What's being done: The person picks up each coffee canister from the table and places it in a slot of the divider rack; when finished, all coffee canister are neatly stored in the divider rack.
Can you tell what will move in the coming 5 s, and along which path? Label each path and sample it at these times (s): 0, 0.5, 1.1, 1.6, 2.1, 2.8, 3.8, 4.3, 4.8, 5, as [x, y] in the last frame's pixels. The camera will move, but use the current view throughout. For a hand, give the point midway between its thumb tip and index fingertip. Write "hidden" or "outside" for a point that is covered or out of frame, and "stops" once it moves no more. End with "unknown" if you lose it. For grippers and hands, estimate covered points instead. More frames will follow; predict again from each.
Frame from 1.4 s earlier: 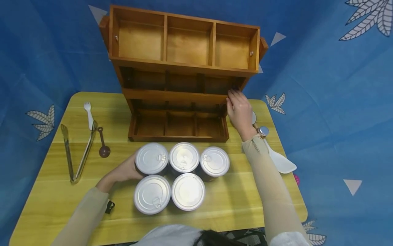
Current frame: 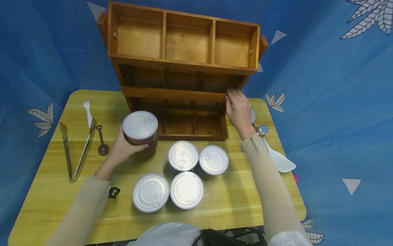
brown coffee canister with white lid: [141, 133] [145, 121] [147, 115] stops
brown coffee canister with white lid: [183, 159] [183, 159] [183, 159] [183, 159] [183, 159] [183, 159] [183, 159] [181, 156] [177, 138] [178, 130]
left hand: [142, 130] [144, 119] [147, 112] [146, 113] [149, 117] [146, 141] [183, 158] [181, 155] [177, 137] [178, 130]

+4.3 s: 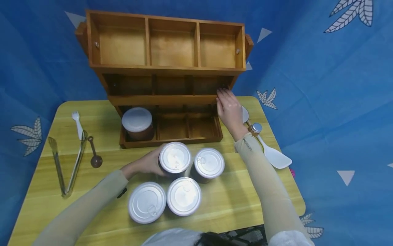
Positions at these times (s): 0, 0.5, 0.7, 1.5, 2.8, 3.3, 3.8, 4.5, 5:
brown coffee canister with white lid: [175, 161] [170, 143] [170, 135] [172, 119] stops
left hand: [175, 160] [170, 142] [170, 134] [172, 118] [163, 140] [181, 151] [201, 158] [206, 164] [208, 160]

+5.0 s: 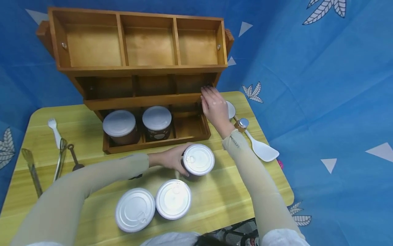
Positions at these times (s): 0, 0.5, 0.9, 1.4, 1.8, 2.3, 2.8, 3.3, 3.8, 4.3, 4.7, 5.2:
brown coffee canister with white lid: [198, 162] [194, 138] [193, 125] [194, 119] [193, 119] [192, 118] stops
left hand: [196, 159] [192, 137] [192, 124] [193, 116] unknown

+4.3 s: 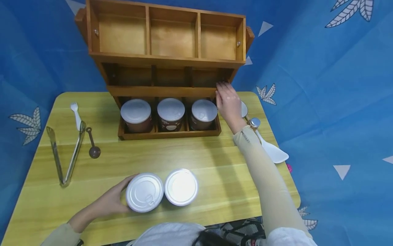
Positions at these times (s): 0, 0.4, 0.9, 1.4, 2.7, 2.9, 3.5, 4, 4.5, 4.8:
blue coffee canister with white lid: [145, 193] [145, 193] [144, 193] [139, 183] [103, 9] [107, 11] [115, 16] [113, 20] stops
left hand: [141, 190] [148, 192] [146, 193] [141, 183] outside [108, 3] [118, 20] [117, 25] [110, 57] [135, 117]

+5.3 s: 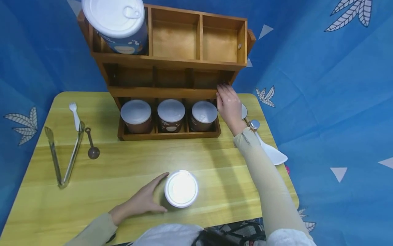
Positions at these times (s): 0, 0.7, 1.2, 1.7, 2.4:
blue coffee canister with white lid: [181, 189] [181, 189] [178, 171] [171, 115] [183, 20]
left hand: [169, 189] [181, 189] [179, 170] [173, 120] [181, 28]

